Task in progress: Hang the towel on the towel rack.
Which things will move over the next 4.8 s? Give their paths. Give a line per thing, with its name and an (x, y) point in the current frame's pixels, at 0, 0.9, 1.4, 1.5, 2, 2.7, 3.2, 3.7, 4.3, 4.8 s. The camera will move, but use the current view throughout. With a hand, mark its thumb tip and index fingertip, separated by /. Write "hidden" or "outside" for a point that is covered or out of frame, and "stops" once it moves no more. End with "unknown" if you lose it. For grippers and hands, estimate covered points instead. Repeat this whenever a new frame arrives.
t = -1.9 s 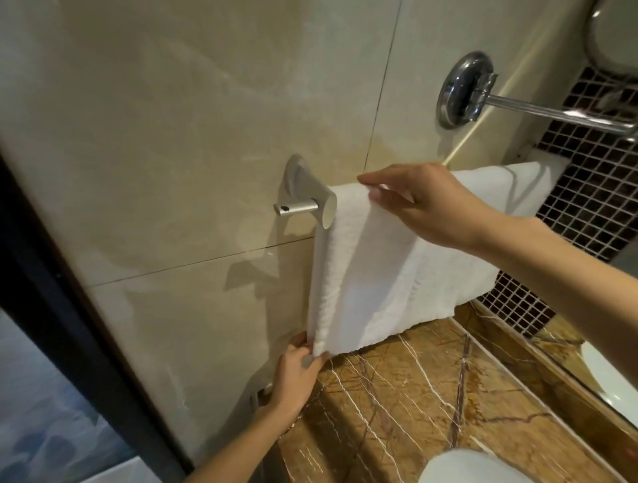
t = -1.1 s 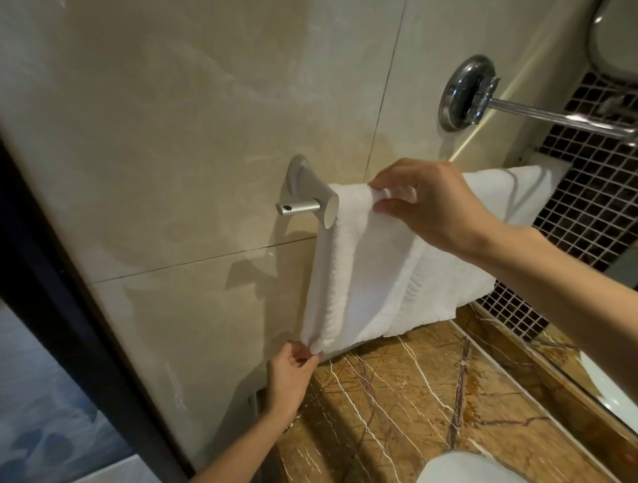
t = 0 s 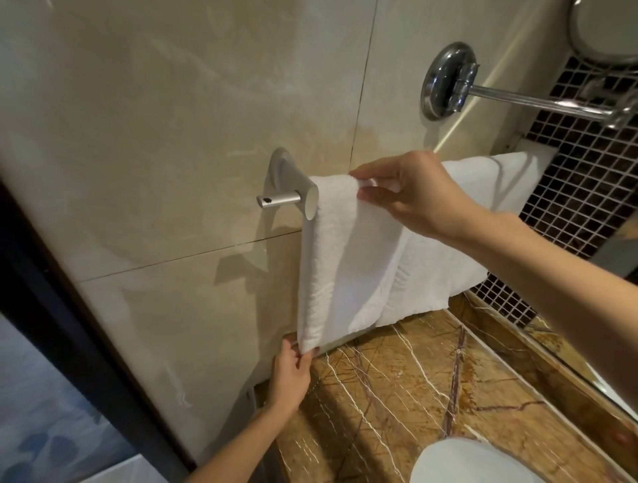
white embossed hand towel: (352, 257) (349, 257) (339, 251) (337, 253) (331, 253) (334, 256) (338, 259) stops
left hand: (312, 353)/(307, 345) (306, 350)/(308, 346) (310, 361)/(314, 361) (312, 364)/(317, 362) (312, 370)/(316, 363) (312, 371)/(316, 367) (312, 371)/(317, 367) (322, 376)/(318, 368) (338, 373)/(312, 353) (332, 369)/(331, 354)
right hand: (358, 190)/(352, 169) (369, 191)/(353, 167) (393, 304)/(397, 290) (381, 320)/(388, 303) (376, 331)/(369, 324) (378, 336)/(373, 330) (398, 358)/(393, 359) (401, 352)/(398, 347) (405, 348)/(400, 349) (406, 348)/(407, 342)

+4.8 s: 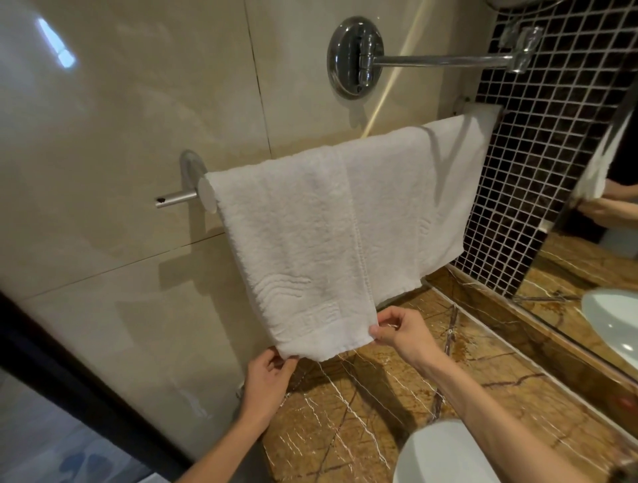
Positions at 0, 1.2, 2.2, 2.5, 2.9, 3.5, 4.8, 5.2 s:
left hand: (297, 360)/(294, 345) (295, 369)/(295, 361) (295, 353)/(284, 345) (296, 350)/(288, 345) (288, 352)/(282, 361) (291, 352)/(291, 363) (283, 355)/(280, 350) (281, 353)/(281, 348)
right hand: (369, 331)/(369, 325) (277, 189)/(273, 152) (244, 161)/(253, 177) (246, 166)/(242, 170) (256, 167)/(247, 166) (256, 169)/(245, 168) (256, 173)/(244, 166) (257, 183)/(250, 163)

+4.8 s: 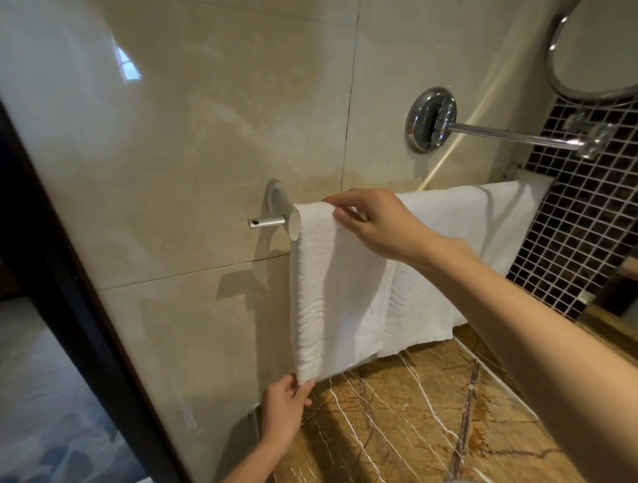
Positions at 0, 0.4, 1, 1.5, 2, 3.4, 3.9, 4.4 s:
left hand: (311, 383)/(311, 377) (308, 380)/(309, 375) (308, 375)/(309, 372) (309, 375)/(298, 359) (307, 368)/(302, 361) (359, 203)/(343, 211) (432, 203)/(419, 201) (458, 204)/(450, 194)
right hand: (335, 209)/(322, 200) (333, 219)/(328, 199) (334, 218)/(329, 199) (352, 210)/(348, 204) (360, 215)/(345, 198) (409, 215)/(391, 193) (471, 221)/(448, 187) (493, 216)/(472, 185)

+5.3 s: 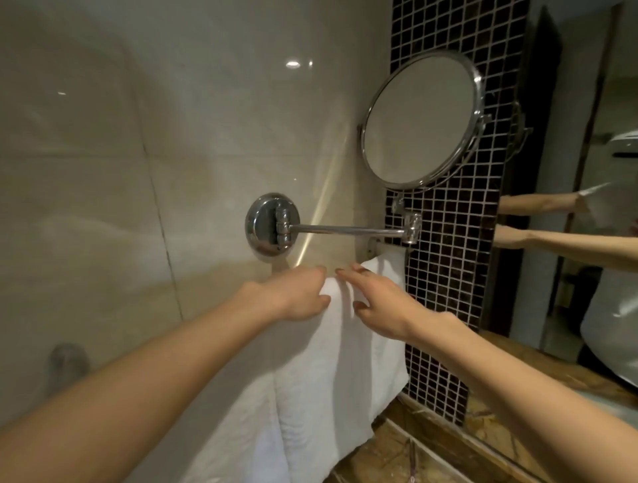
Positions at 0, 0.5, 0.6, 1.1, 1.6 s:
left hand: (329, 298)/(319, 283) (279, 322)/(247, 315) (262, 330)/(227, 327) (241, 336)/(208, 330) (196, 378)/(175, 326)
right hand: (360, 303)/(337, 264) (304, 318)/(276, 284) (289, 328)/(258, 300) (280, 345)/(243, 319) (255, 357)/(215, 313)

